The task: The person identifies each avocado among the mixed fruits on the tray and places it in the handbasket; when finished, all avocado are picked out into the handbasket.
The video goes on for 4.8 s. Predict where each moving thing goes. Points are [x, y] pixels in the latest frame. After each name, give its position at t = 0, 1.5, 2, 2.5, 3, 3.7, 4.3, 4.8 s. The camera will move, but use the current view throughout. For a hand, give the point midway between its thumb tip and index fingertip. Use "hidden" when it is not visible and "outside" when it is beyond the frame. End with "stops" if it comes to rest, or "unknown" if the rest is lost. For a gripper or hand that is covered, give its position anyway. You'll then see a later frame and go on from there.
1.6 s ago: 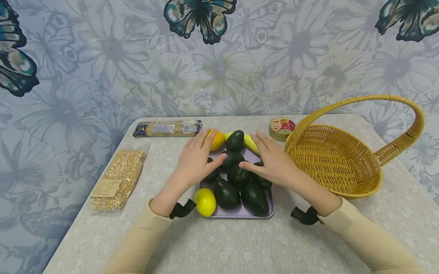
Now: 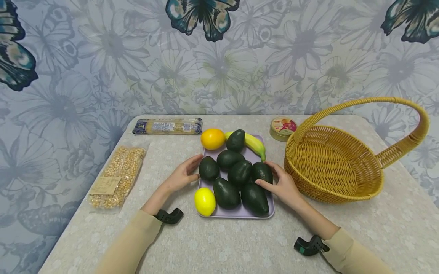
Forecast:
dark green avocado: [261, 174] [329, 172] [317, 174] stops
dark green avocado: [239, 173] [239, 173] [239, 173] [239, 173] [239, 173] [239, 173] [253, 171] [255, 167]
right hand: [256, 171] [321, 169] [306, 171] [306, 175] [314, 164] [246, 164] [245, 169] [246, 166]

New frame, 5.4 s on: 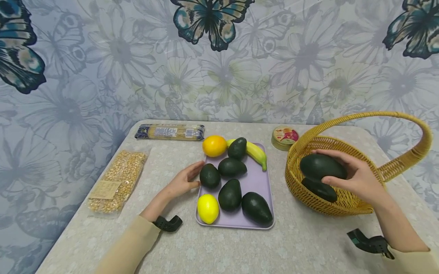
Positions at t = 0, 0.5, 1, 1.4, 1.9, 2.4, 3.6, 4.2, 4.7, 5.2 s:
dark green avocado: [322, 167] [337, 169] [327, 174] [330, 177] stops
dark green avocado: [257, 208] [257, 208] [257, 208] [257, 208] [257, 208] [257, 208] [300, 189] [357, 184] [352, 194] [343, 196]
right hand: [314, 165] [327, 165] [316, 171] [318, 174] [309, 179] [257, 197] [291, 186] [343, 178] [337, 189] [329, 193]

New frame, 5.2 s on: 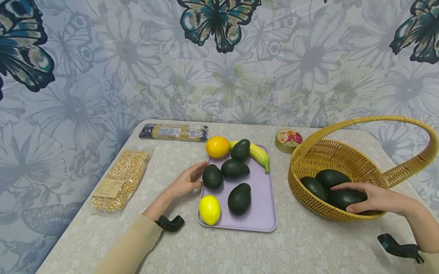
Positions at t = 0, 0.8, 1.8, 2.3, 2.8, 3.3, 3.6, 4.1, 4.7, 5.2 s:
dark green avocado: [347, 200] [345, 200] [350, 204] [355, 208] stops
dark green avocado: [239, 199] [239, 199] [239, 199] [239, 199] [241, 202] [246, 205] [271, 190] [338, 180] [342, 195] [337, 194]
right hand: [333, 197] [330, 197] [285, 194] [229, 191] [230, 200] [236, 205] [263, 189] [327, 176] [327, 190] [322, 190]

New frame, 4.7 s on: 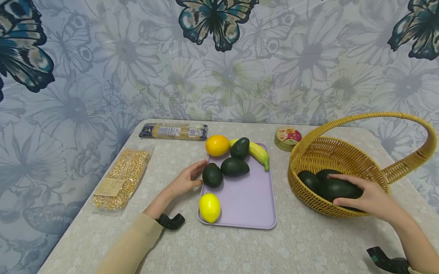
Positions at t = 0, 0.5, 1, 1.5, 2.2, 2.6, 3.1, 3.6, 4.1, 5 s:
dark green avocado: [341, 191] [336, 190] [332, 190] [331, 189] [329, 197] stops
dark green avocado: [235, 167] [235, 167] [235, 167] [235, 167] [235, 167] [235, 167] [234, 168] [236, 173] [244, 159] [320, 176]
right hand: [326, 187] [322, 187] [318, 188] [318, 187] [264, 155] [226, 154] [224, 162] [222, 170] [230, 157] [304, 173]

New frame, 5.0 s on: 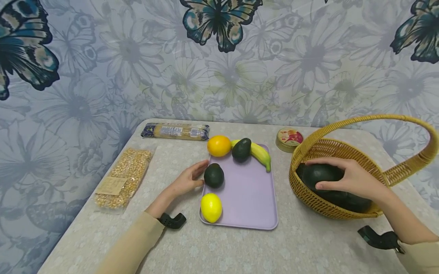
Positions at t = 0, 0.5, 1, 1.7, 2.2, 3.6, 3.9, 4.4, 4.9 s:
dark green avocado: [241, 150] [241, 150] [241, 150] [241, 150] [241, 150] [243, 154] [244, 158] [241, 147] [281, 150]
right hand: [306, 174] [304, 171] [303, 173] [306, 155] [238, 125] [231, 150] [232, 156] [229, 144] [269, 145]

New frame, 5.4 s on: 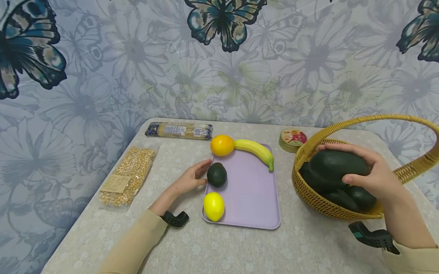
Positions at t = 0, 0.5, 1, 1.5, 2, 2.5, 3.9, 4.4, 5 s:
dark green avocado: [339, 167] [369, 177] [366, 183] [363, 187] stops
dark green avocado: [217, 175] [217, 175] [217, 175] [217, 175] [217, 175] [217, 175] [217, 176] [220, 175] [251, 169]
right hand: [326, 160] [355, 169] [349, 175] [350, 175] [343, 158] [238, 151] [210, 174] [212, 172] [244, 165]

